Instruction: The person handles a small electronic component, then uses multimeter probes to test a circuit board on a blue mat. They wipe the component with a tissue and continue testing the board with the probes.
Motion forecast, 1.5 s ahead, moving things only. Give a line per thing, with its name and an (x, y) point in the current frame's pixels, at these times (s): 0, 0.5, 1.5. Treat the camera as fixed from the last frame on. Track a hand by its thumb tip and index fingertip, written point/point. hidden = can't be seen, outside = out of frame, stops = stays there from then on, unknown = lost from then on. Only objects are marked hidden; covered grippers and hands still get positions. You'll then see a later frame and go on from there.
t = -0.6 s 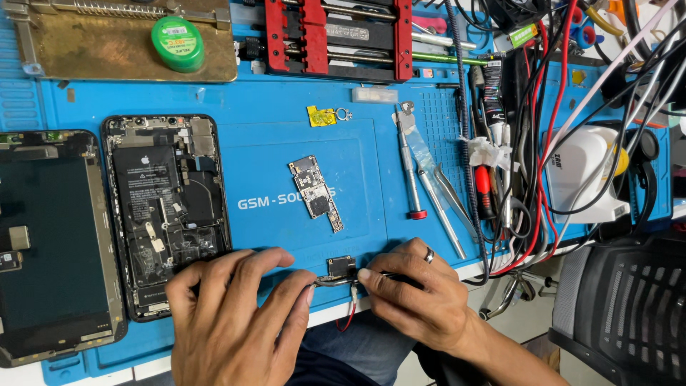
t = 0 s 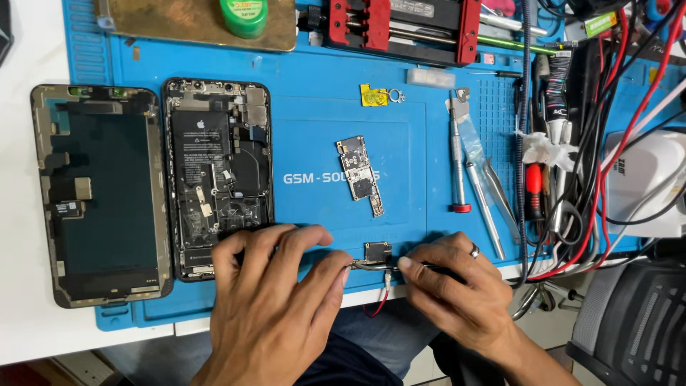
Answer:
left hand: (343, 268)/(342, 265) (343, 268)/(343, 263) (384, 308)/(383, 278)

